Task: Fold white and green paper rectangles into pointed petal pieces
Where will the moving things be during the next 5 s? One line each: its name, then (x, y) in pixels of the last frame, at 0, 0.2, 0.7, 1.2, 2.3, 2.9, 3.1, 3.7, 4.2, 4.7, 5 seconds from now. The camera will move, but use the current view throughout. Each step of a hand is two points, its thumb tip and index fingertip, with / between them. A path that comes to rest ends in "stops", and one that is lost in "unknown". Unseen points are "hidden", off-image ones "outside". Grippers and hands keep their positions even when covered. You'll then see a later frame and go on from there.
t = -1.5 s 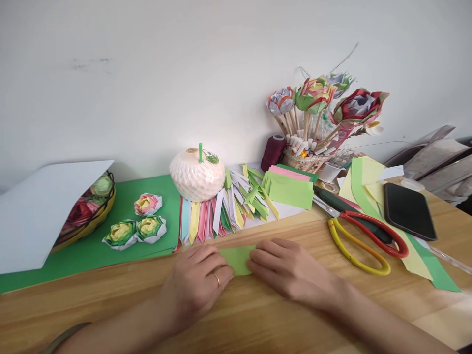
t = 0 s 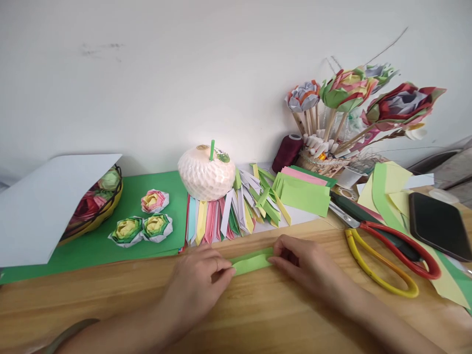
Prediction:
green paper rectangle: (251, 262) (251, 261) (249, 262) (248, 262) (260, 257) (246, 261) (246, 262) (242, 262) (246, 260) (247, 260) (243, 262)
left hand: (229, 265)/(232, 275) (227, 265)/(227, 270) (223, 265)/(222, 272) (223, 264)/(222, 270) (240, 271)/(255, 260) (238, 292)/(244, 266) (230, 297)/(231, 272) (230, 301)/(231, 274) (220, 301)/(226, 274) (221, 296)/(226, 274) (215, 296)/(226, 272)
right hand: (273, 256)/(280, 264) (273, 255)/(277, 263) (271, 252)/(276, 261) (270, 252)/(274, 261) (272, 254)/(262, 247) (260, 342)/(253, 256) (261, 331)/(260, 251) outside/(240, 270) outside/(267, 256) (283, 286)/(266, 248) (265, 267)/(250, 250)

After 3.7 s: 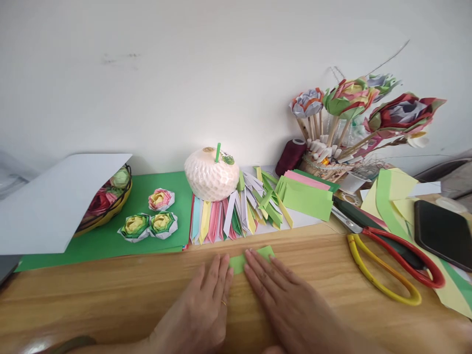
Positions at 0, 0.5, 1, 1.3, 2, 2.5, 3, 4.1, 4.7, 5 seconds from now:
green paper rectangle: (243, 262) (248, 260) (249, 260) (245, 261) (248, 267) (248, 277) (266, 258) (259, 250) stops
left hand: (230, 299)/(232, 273) (221, 298)/(227, 273) (222, 294)/(227, 273) (216, 294)/(228, 271) (247, 281)/(238, 287) (246, 291)/(253, 274) (247, 286)/(248, 284) (245, 287)/(245, 287) (245, 285)/(248, 281) (248, 286)/(246, 285)
right hand: outside/(241, 270) outside/(268, 257) (283, 286)/(268, 249) (266, 267)/(252, 250) (269, 291)/(259, 288) (265, 306)/(252, 301) (274, 275)/(268, 281) (263, 268)/(263, 278) stops

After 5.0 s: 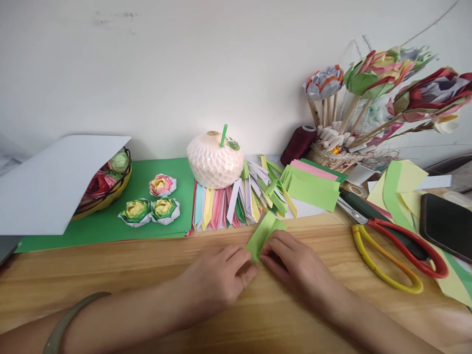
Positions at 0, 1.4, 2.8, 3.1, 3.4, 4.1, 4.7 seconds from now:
green paper rectangle: (263, 237) (278, 281) (281, 276) (283, 289) stops
left hand: (252, 273)/(249, 271) (249, 270)/(258, 258) (249, 286)/(258, 271) (241, 279)/(259, 269) (244, 267)/(255, 262) (247, 267)/(256, 260) (243, 266)/(255, 261)
right hand: (264, 253)/(265, 262) (274, 272)/(260, 265) (274, 254)/(262, 246) (271, 255)/(268, 255) (273, 250)/(267, 252) (272, 264)/(269, 267) (281, 262)/(263, 262)

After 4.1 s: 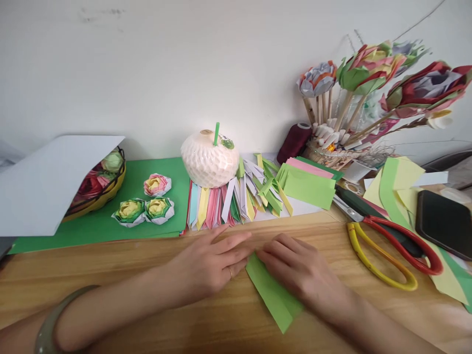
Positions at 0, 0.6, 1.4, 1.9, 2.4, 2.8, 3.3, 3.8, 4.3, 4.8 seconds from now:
green paper rectangle: (274, 290) (274, 289) (258, 253) (255, 255) (252, 252) (252, 252) (252, 252) (256, 262) (264, 295) (262, 296)
left hand: (241, 265)/(250, 258) (237, 264)/(249, 259) (246, 274)/(253, 271) (245, 287)/(245, 286) (245, 292)/(242, 296) (247, 290)/(242, 294) (257, 285)/(246, 279) (249, 275)/(241, 268) (244, 267)/(241, 269) (244, 270)/(247, 266)
right hand: (265, 262)/(263, 265) (275, 260)/(257, 260) (273, 272)/(266, 286) (266, 279)/(268, 291) (262, 268)/(265, 277) (260, 266)/(265, 276) (260, 269)/(264, 272) (271, 279)/(259, 285) (265, 258)/(261, 261) (265, 253)/(262, 260)

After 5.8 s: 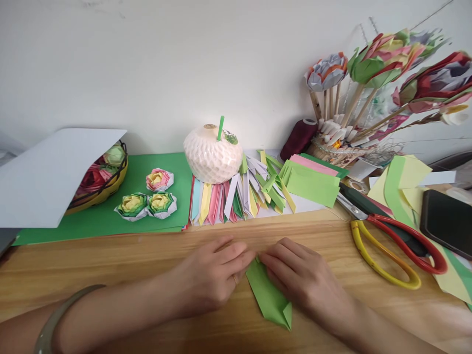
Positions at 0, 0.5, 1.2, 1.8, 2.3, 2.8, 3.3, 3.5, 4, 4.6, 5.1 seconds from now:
green paper rectangle: (268, 293) (269, 293) (256, 255) (254, 249) (254, 245) stops
left hand: (245, 271)/(249, 267) (243, 271)/(254, 262) (238, 276)/(241, 264) (239, 256)/(236, 258) (234, 247)/(234, 255) (234, 249)/(234, 254) (238, 249)/(235, 256) (238, 247)/(235, 256) (232, 245)/(233, 251) (231, 246)/(233, 252) (243, 250)/(241, 255)
right hand: (267, 266)/(262, 269) (272, 262)/(262, 268) (286, 261)/(280, 263) (279, 254)/(278, 260) (279, 251)/(276, 253) (274, 255)/(272, 263) (273, 253)/(278, 264) (271, 250)/(277, 261) (273, 249)/(275, 260) (273, 250)/(274, 256) (273, 263)/(258, 262)

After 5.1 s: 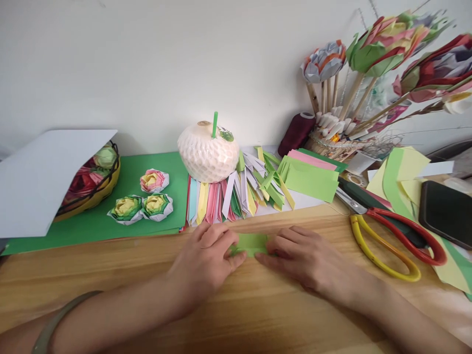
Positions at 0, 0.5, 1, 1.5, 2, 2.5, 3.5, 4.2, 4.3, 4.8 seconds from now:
green paper rectangle: (251, 244) (249, 246) (245, 246) (244, 270) (249, 249) (248, 249) (247, 240) stops
left hand: (243, 250)/(241, 255) (227, 257)/(230, 257) (228, 244)/(229, 236) (240, 253)/(248, 256) (233, 241)/(235, 247) (238, 254)/(232, 257) (230, 244)/(231, 248) (230, 237)/(229, 246) stops
right hand: (273, 263)/(258, 261) (288, 253)/(272, 264) (280, 280)/(256, 285) (269, 261)/(254, 257) (272, 244)/(266, 243) (271, 249)/(264, 249) (269, 242)/(267, 249) (267, 239)/(268, 246) (267, 240)/(268, 247) (269, 239)/(271, 249)

